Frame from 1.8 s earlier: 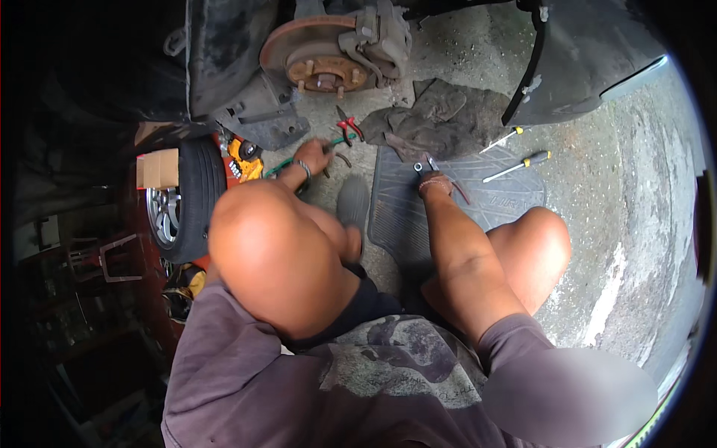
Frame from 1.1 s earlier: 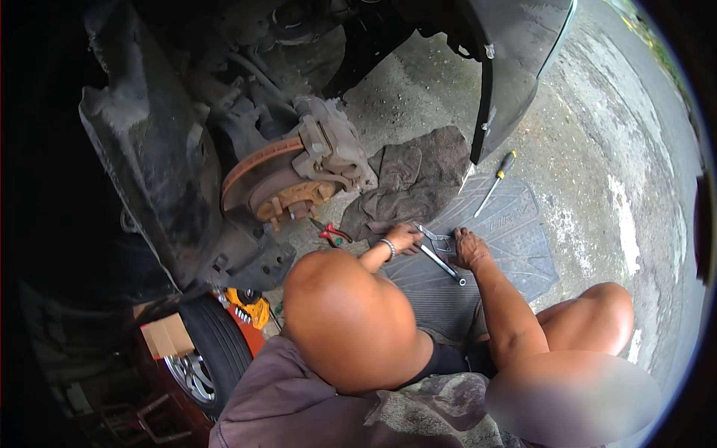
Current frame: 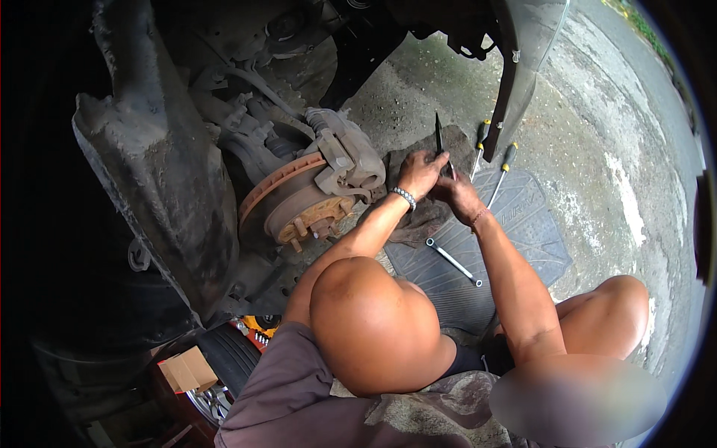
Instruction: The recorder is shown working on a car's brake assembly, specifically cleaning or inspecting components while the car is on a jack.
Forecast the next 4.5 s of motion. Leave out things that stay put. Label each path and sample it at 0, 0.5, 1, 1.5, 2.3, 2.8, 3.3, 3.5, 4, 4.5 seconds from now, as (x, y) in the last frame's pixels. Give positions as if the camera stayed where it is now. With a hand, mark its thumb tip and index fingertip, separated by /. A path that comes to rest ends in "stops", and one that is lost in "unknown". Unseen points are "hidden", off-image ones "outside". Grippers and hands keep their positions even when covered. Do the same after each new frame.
long-nose pliers with red handles: (441, 151) (367, 64) hidden hidden hidden hidden hidden hidden hidden hidden
left hand: (444, 155)/(436, 162) (344, 72)/(328, 53) (359, 94)/(350, 90) (351, 100)/(344, 93) (358, 100)/(350, 91) stops
right hand: (435, 178)/(433, 171) (364, 84)/(366, 87) (350, 27)/(358, 6) (341, 18)/outside (347, 19)/outside (346, 25)/(355, 3) (347, 18)/outside stops

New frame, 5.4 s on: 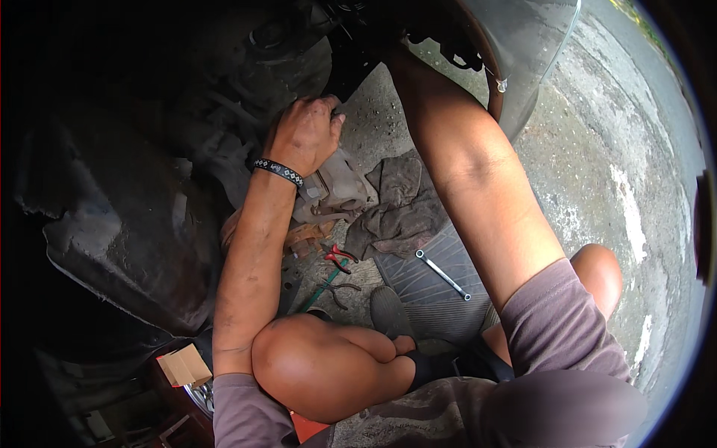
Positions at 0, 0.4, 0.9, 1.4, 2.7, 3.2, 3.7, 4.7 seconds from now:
long-nose pliers with red handles: hidden hidden hidden hidden hidden (359, 82) (413, 208) (445, 245)

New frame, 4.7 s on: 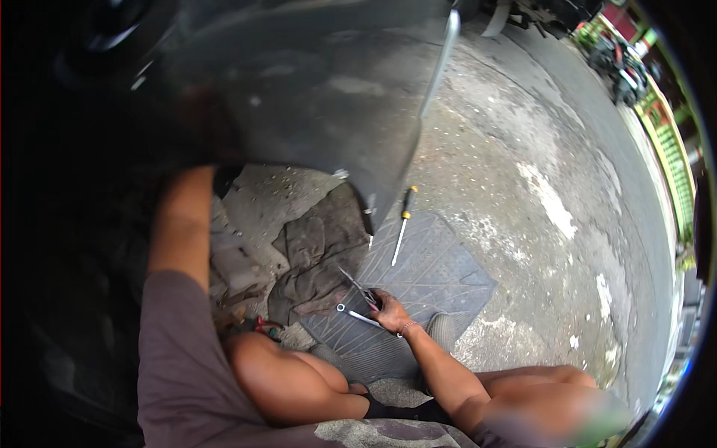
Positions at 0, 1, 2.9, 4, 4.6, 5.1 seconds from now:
long-nose pliers with red handles: (364, 291) (362, 287) (334, 270) (270, 199) stops
left hand: (377, 48)/(376, 42) (351, 75)/(347, 73) (214, 129)/(211, 131) (222, 132)/(219, 126) (220, 139)/(218, 116) (223, 138)/(223, 120)
right hand: (372, 313)/(373, 291) (373, 309)/(373, 287) (340, 293)/(339, 272) (295, 237)/(301, 191) (289, 239)/(295, 196) (286, 240)/(294, 196)

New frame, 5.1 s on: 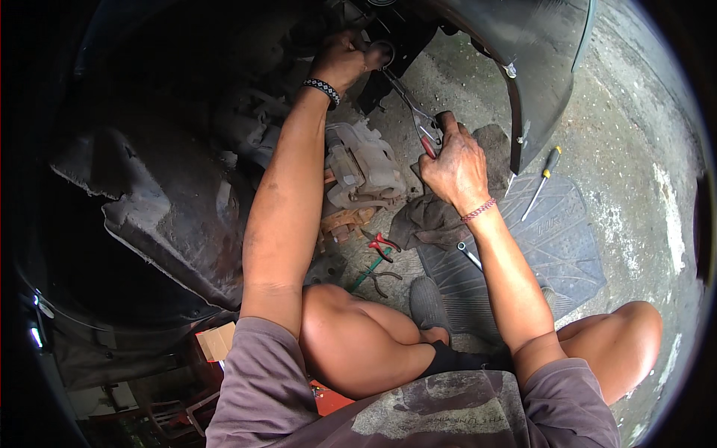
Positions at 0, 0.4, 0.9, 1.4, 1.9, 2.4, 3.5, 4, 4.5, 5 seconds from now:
left hand: (377, 52)/(376, 37) (384, 55)/(375, 54) (386, 58)/(385, 51) (372, 52)/(383, 45) (377, 53)/(388, 47) (380, 54)/(389, 47) (376, 54)/(384, 49) (374, 55)/(382, 48) (377, 56)/(386, 50) (380, 58)/(390, 51)
right hand: (433, 155)/(447, 115) (435, 153)/(448, 117) (445, 149)/(451, 116) (443, 152)/(448, 118) (444, 145)/(448, 113) (442, 144)/(450, 112) (430, 146)/(449, 112) (426, 146)/(447, 114) (429, 145)/(447, 117) (433, 141)/(450, 111)

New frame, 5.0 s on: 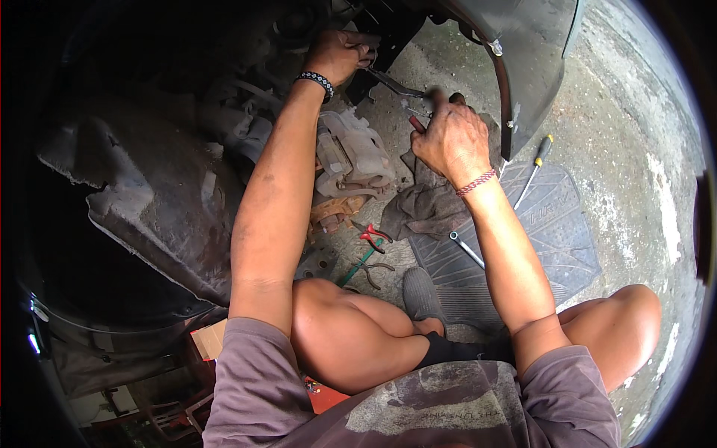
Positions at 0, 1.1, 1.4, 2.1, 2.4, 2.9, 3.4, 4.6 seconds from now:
long-nose pliers with red handles: (404, 96) (394, 101) (404, 103) (409, 87) (407, 84) (406, 79) stops
left hand: (367, 47)/(376, 40) (361, 51)/(371, 46) (357, 46)/(367, 42) (370, 33)/(380, 26) (370, 34)/(380, 27) (369, 34)/(377, 26) (368, 37)/(359, 36) (357, 35)/(358, 40)
right hand: (421, 128)/(437, 98) (410, 137)/(429, 104) (420, 135)/(437, 103) (425, 119)/(445, 90) (427, 115)/(442, 89) (432, 111)/(441, 82) (425, 103)/(433, 79) (429, 97)/(437, 77)

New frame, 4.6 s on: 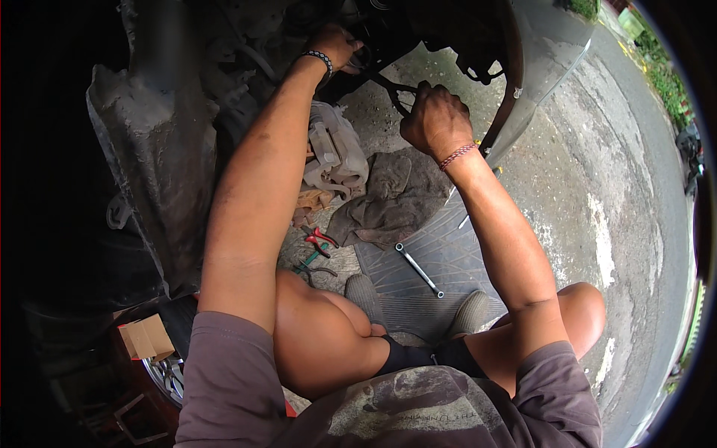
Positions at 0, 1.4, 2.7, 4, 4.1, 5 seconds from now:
long-nose pliers with red handles: (394, 90) (397, 80) (390, 91) (438, 213) (434, 221) (434, 223)
metal ring hose clamp: (360, 57) (357, 50) (352, 64) hidden hidden (291, 392)
left hand: (365, 41)/(361, 45) (360, 36)/(357, 40) (357, 48)/(350, 49) (404, 28)/(388, 14) (413, 31)/(397, 11) (296, 391)/(290, 389)
right hand: (416, 113)/(426, 98) (424, 105)/(431, 80) (417, 107)/(420, 101) (434, 224)/(447, 209) (431, 232)/(449, 213) (420, 227)/(417, 215)

